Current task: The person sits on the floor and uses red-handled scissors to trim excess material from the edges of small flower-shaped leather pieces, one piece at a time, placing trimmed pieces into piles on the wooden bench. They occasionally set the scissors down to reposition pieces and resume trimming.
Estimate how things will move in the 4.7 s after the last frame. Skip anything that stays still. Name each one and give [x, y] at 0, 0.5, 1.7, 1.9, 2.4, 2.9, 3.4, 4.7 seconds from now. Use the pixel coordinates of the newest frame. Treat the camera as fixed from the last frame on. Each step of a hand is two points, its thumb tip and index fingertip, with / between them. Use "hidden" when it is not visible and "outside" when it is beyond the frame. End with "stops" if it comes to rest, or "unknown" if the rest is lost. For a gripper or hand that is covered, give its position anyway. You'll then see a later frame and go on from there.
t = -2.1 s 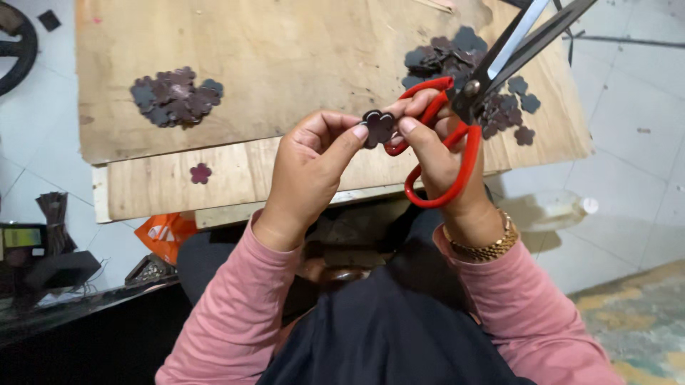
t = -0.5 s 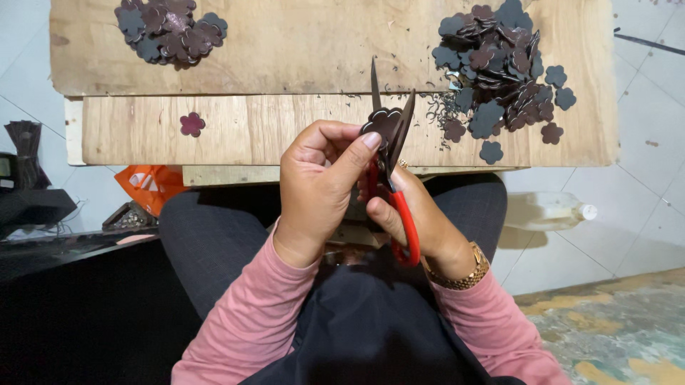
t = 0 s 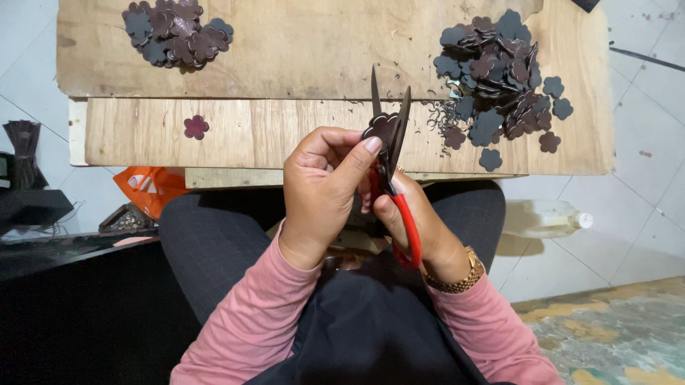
red-handled scissors: [387, 180] [388, 179] [380, 195] [380, 196] [374, 193] [369, 194] [438, 159] [381, 180]
dark brown leather flower piece: [383, 130] [385, 132] [369, 148] [369, 148] [364, 146] [360, 148] [373, 143] [349, 133]
left hand: [371, 145]/[365, 146] [369, 145]/[367, 138] [353, 159]/[333, 124] [353, 158]/[333, 124] [349, 157]/[327, 129] [349, 157]/[340, 138] [361, 156]/[357, 141] [345, 142]/[343, 120]
right hand: [382, 204]/[362, 195] [384, 201]/[364, 193] [386, 224]/[361, 213] [390, 224]/[358, 211] [386, 218]/[354, 216] [360, 218]/[351, 204] [385, 178]/[389, 164] [358, 215]/[352, 175]

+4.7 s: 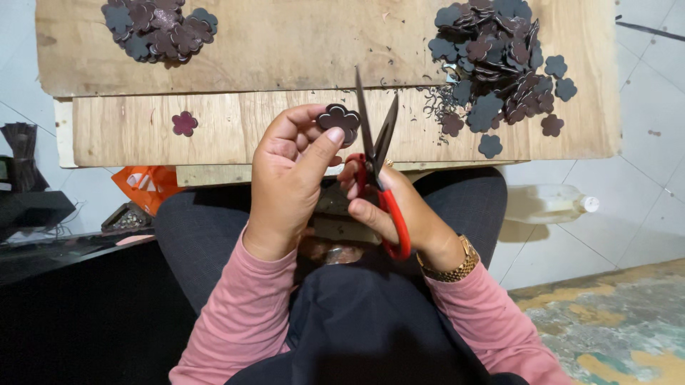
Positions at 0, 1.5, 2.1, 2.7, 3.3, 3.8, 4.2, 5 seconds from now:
red-handled scissors: [375, 171] [361, 184] [361, 182] [360, 180] [358, 179] [360, 175] [368, 178] [363, 183]
dark brown leather flower piece: [338, 123] [345, 128] [345, 126] [340, 129] [338, 128] [341, 121] [355, 129] [338, 122]
left hand: [335, 133]/[332, 110] [345, 144]/[339, 130] [346, 142]/[340, 128] [338, 143]/[334, 129] [334, 143]/[326, 126] [335, 137]/[337, 137] [348, 144]/[349, 143] [333, 136]/[336, 140]
right hand: [352, 208]/[346, 167] [343, 215]/[334, 188] [348, 198]/[342, 195] [352, 201]/[350, 203] [355, 200]/[354, 204] [355, 196]/[351, 205] [364, 206]/[350, 198] [366, 211]/[348, 204]

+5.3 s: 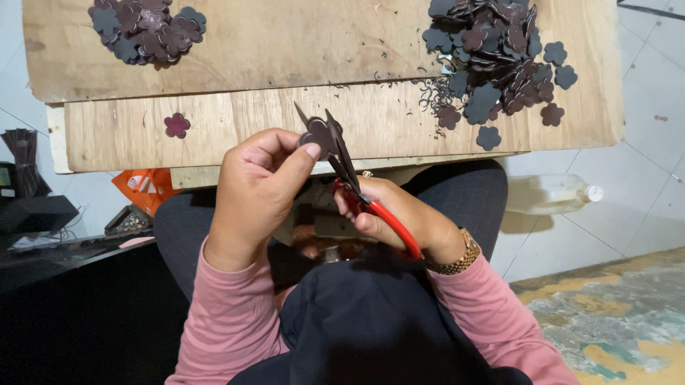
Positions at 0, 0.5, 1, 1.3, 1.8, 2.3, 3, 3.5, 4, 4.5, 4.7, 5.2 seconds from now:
red-handled scissors: [353, 189] [350, 193] [347, 189] [349, 185] [346, 180] [399, 151] [394, 150] [387, 139] [338, 187] stops
dark brown leather flower piece: [320, 137] [322, 148] [322, 142] [334, 141] [329, 132] [321, 136] [305, 142] [298, 138] [302, 136] [308, 143] stops
left hand: [312, 149]/[314, 156] [312, 160]/[312, 164] [311, 151]/[312, 158] [324, 156]/[326, 161] [318, 144]/[322, 141] [308, 154]/[313, 148] [295, 152]/[304, 151] [292, 148]/[287, 137] [298, 145]/[293, 127] [305, 155]/[286, 128] [304, 155]/[283, 130] [302, 156]/[278, 134]
right hand: [361, 226]/[347, 212] [360, 226]/[350, 222] [358, 217]/[349, 220] [356, 217]/[339, 206] [342, 216]/[337, 202] [330, 173]/[344, 153] [329, 165]/[349, 156] [341, 168]/[351, 156] [316, 226]/[317, 191] [324, 222]/[316, 192] [325, 222]/[323, 204] [327, 216]/[335, 214]

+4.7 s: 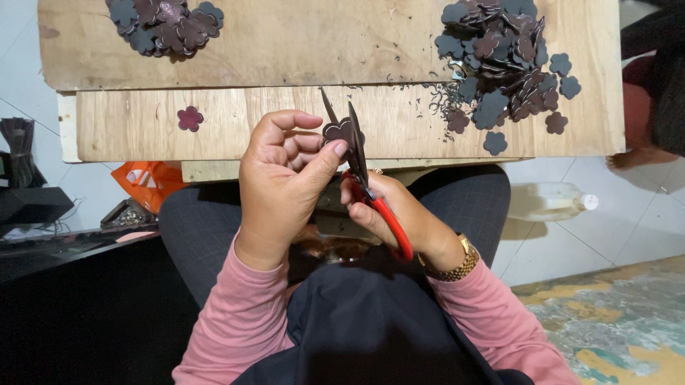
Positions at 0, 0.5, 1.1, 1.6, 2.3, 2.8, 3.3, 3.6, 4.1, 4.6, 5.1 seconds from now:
red-handled scissors: [364, 184] [364, 185] [372, 174] [387, 180] [382, 178] [381, 184] [382, 188] [382, 188] [379, 186] [398, 161] [410, 146]
dark brown leather flower piece: [342, 136] [342, 137] [354, 126] [371, 129] [369, 130] [353, 125] [359, 137] [359, 136] [364, 139] [346, 121] [352, 150]
left hand: [337, 146]/[318, 121] [335, 147]/[312, 125] [352, 144]/[354, 142] [368, 147]/[372, 147] [365, 146]/[368, 146] [347, 142]/[352, 140] [350, 150]/[349, 158] [351, 149]/[350, 157] [358, 153]/[359, 160] [339, 139]/[343, 135] [349, 160]/[346, 150]
right hand: [351, 212]/[345, 197] [355, 207]/[357, 207] [362, 198]/[360, 198] [390, 204]/[363, 197] [381, 202]/[364, 195] [389, 215]/[362, 201] [389, 216]/[373, 213] [391, 211]/[375, 214] [385, 211]/[368, 209] [367, 185]/[369, 179] [359, 163]/[371, 152]

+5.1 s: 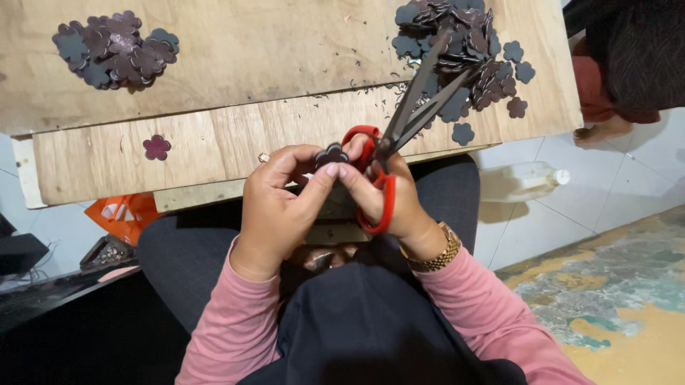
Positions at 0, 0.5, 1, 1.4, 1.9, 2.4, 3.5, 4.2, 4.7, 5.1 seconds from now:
red-handled scissors: [386, 147] [419, 147] [399, 146] [346, 185] [347, 161] [385, 124] [420, 99] [427, 97] [433, 99] [424, 90]
dark brown leather flower piece: [331, 157] [334, 156] [328, 147] [302, 147] [269, 126] [284, 124] [272, 125] stops
left hand: [329, 168]/[325, 158] [335, 160]/[336, 158] [330, 158]/[326, 145] [300, 153]/[303, 144] [270, 130]/[267, 120] [290, 121]/[284, 113] [32, 120]/[5, 136] [35, 114]/[38, 158] [39, 110]/[40, 161] [25, 125]/[30, 176]
right hand: [339, 169]/[350, 157] [362, 171]/[376, 157] [360, 171]/[369, 156] [329, 218]/[325, 194] [325, 185]/[339, 182] [359, 138]/[368, 131] [392, 98]/[383, 114] [394, 97]/[390, 119] [401, 93]/[396, 109] [395, 94]/[389, 106]

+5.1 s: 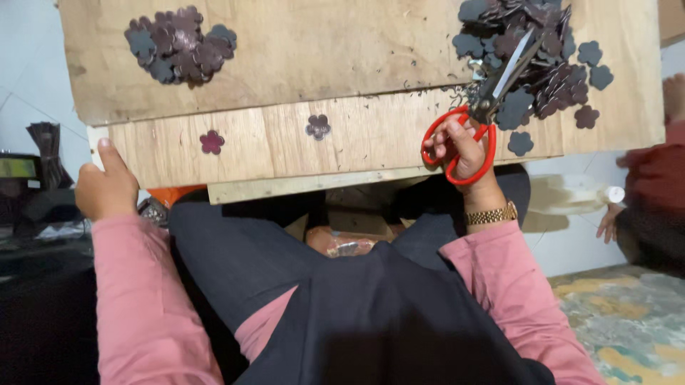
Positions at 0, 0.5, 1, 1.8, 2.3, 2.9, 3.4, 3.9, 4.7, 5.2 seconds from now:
red-handled scissors: [483, 110] [492, 116] [568, 149] [660, 158] [660, 151] [567, 133] [470, 87] [461, 95] [487, 99] [501, 102]
large plywood work board: [359, 56] [359, 56] [359, 56] [388, 7] outside outside stops
left hand: [102, 116]/[103, 160] [114, 159]/[129, 146] [142, 160]/[104, 164] [135, 147]/[125, 175] unknown
right hand: [450, 111]/[442, 122] [452, 114]/[445, 130] [534, 143]/[540, 146] [630, 128]/[645, 141] [631, 119]/[647, 132] [520, 129]/[534, 125] [424, 98]/[438, 77] [414, 94]/[434, 77] [434, 91]/[450, 87] [450, 94]/[463, 94]

